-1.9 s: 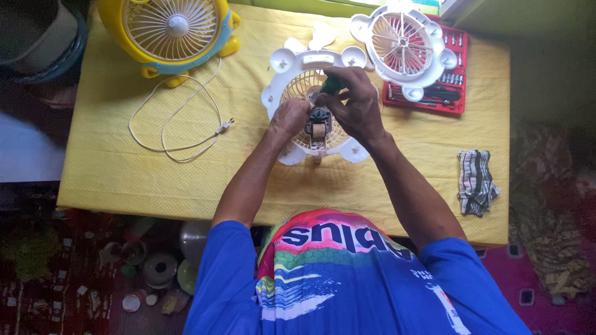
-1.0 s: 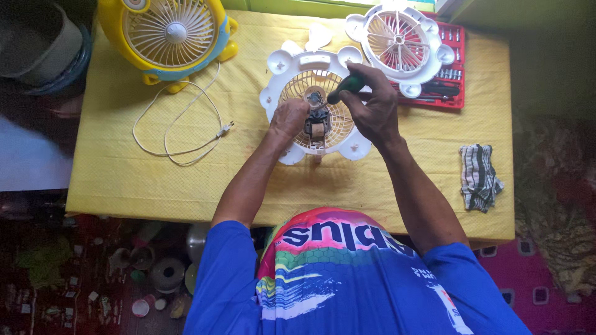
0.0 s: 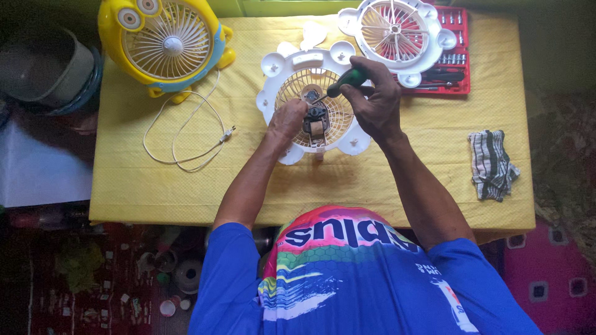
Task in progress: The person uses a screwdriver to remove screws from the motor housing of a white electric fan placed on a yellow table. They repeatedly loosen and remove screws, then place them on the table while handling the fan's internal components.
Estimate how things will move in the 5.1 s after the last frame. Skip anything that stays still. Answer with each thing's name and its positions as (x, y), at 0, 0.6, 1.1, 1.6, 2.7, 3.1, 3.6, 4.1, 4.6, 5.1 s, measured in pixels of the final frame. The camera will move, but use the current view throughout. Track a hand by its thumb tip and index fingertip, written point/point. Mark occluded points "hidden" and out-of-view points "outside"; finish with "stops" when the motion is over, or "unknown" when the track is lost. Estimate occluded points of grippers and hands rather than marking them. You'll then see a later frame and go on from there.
green-handled screwdriver: (335, 90) (349, 92) (363, 94) (423, 88) (401, 108) (370, 116) stops
left hand: (305, 113)/(304, 113) (303, 112)/(298, 111) (302, 98)/(294, 104) (344, 105)/(342, 102) (329, 109)/(330, 104) (299, 121)/(296, 98) (301, 118)/(298, 95) (301, 113)/(305, 98) stops
right hand: (343, 87)/(353, 58) (354, 86)/(366, 60) (363, 88)/(378, 61) (421, 77)/(446, 50) (396, 83)/(403, 72) (368, 95)/(380, 86) (375, 91)/(385, 83) (321, 119)/(315, 109) (321, 120)/(318, 114) (321, 119)/(323, 113)

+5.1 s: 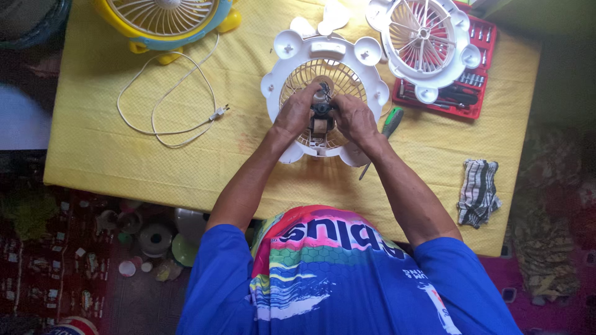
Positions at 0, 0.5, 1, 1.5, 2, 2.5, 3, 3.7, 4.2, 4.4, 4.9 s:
white fan housing with motor: (324, 98) (324, 98) (324, 98) (324, 98) (320, 96) (320, 94) (314, 89) stops
black motor bracket: (322, 108) (329, 103) (331, 102) (359, 94) (368, 107) (346, 112) (391, 109) (371, 113) (374, 113) hidden hidden
metal rotor with shaft: hidden hidden hidden (330, 108) (330, 108) (330, 108) (330, 108) (330, 108) (315, 104) (310, 100) (314, 97)
left hand: (311, 105)/(321, 85) (323, 107)/(324, 75) (327, 106)/(325, 81) (323, 97)/(322, 80) (334, 161)/(344, 135) (320, 141)/(334, 135) (372, 151)/(371, 136) (371, 130)/(359, 123) (307, 110)/(303, 99) (303, 104)/(299, 92) (310, 105)/(307, 100)
right hand: (331, 112)/(334, 106) (338, 112)/(339, 102) (342, 113)/(345, 105) (368, 107)/(371, 100) (374, 120)/(377, 114) (358, 123)/(356, 119) (396, 120)/(397, 117) (379, 121)/(383, 117) (379, 104)/(378, 96) (362, 95)/(361, 86) (359, 94)/(359, 85)

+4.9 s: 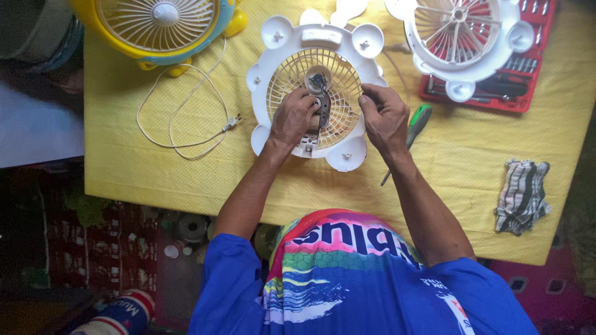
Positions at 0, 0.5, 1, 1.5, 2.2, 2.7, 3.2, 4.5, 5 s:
white fan housing with motor: (315, 93) (315, 93) (315, 93) (315, 93) (315, 93) (315, 93) (315, 93) (309, 88) (302, 83)
metal rotor with shaft: (316, 102) (317, 103) (319, 101) (314, 104) (316, 107) (323, 115) (338, 130) (404, 116) (376, 134)
left hand: (317, 108)/(314, 103) (315, 106)/(315, 103) (315, 102)/(317, 99) (300, 97)/(306, 96) (301, 98)/(306, 96) (307, 100)/(319, 100) (327, 114)/(333, 110) (345, 166)/(348, 126) (338, 160)/(339, 130)
right hand: (363, 97)/(365, 86) (366, 100)/(367, 88) (367, 101)/(369, 89) (363, 105)/(363, 93) (349, 123)/(346, 111) (352, 128)/(351, 116) (350, 135)/(347, 122) (397, 116)/(401, 106) (372, 131)/(376, 131)

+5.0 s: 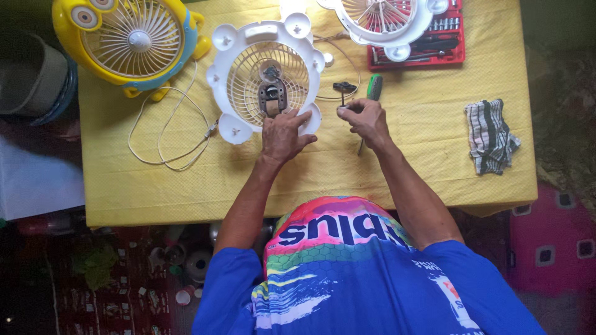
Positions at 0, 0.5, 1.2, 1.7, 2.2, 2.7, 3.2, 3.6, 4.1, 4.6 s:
metal rotor with shaft: (343, 110) (336, 126) (330, 118) stops
left hand: (315, 142)/(310, 115) (302, 124)/(298, 112) (272, 118)/(269, 101) (272, 118)/(272, 100) (273, 111)/(276, 101) (271, 116)/(274, 109) (275, 119)/(277, 106) (281, 123)/(278, 106) (282, 120)/(281, 102) (277, 127)/(275, 96)
right hand: (340, 109)/(345, 110) (332, 127)/(341, 128) (337, 102)/(342, 100) (300, 95)/(299, 87) (295, 94)/(291, 83) (299, 86)/(295, 78) (301, 81)/(297, 74) (302, 78)/(299, 70) (308, 72)/(303, 63) (312, 74)/(307, 66)

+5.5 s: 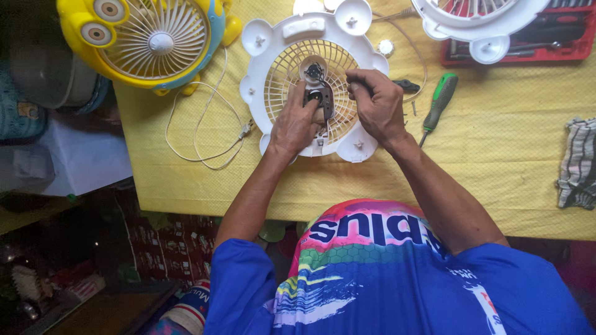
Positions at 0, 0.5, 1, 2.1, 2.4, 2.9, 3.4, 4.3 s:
long metal screw: hidden hidden (372, 118) (372, 118) (375, 110) (375, 103) (378, 101) (355, 123)
left hand: (313, 126)/(315, 103) (315, 129)/(318, 106) (295, 112)/(294, 97) (294, 112)/(294, 100) (288, 107)/(285, 94) (306, 104)/(306, 93) (330, 103)/(331, 90) (360, 118)/(356, 88)
right hand: (355, 83)/(347, 74) (352, 87)/(350, 76) (385, 79)/(387, 72) (393, 92)/(395, 87) (386, 103)/(387, 94) (380, 103)/(379, 99) (386, 91)/(387, 89) (367, 116)/(363, 110)

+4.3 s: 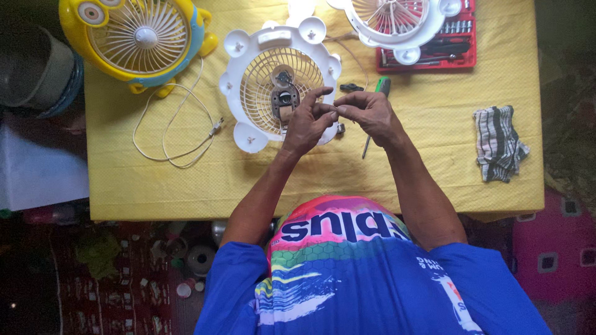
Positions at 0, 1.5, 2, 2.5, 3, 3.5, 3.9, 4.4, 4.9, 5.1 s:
green-handled screwdriver: (377, 102) (379, 108) (363, 85) (271, 74) (272, 74) (270, 75) (272, 74) (270, 73) (281, 90) (275, 90)
long metal screw: (334, 109) (345, 102) (345, 102) hidden hidden hidden hidden hidden hidden hidden
left hand: (335, 114)/(329, 90) (286, 98)/(288, 90) (274, 94)/(277, 85) (302, 93)/(302, 71) (306, 89)/(305, 68) (305, 89)/(305, 68) (306, 89)/(306, 68) (312, 89)/(310, 71) (289, 76)/(282, 57) (291, 82)/(292, 67)
right hand: (342, 109)/(337, 106) (377, 96)/(395, 76) (380, 67)/(403, 18) (295, 74)/(294, 41) (298, 79)/(296, 49) (298, 81)/(295, 50) (299, 81)/(296, 51) (289, 78)/(296, 58) (294, 81)/(314, 71) (291, 86)/(304, 70)

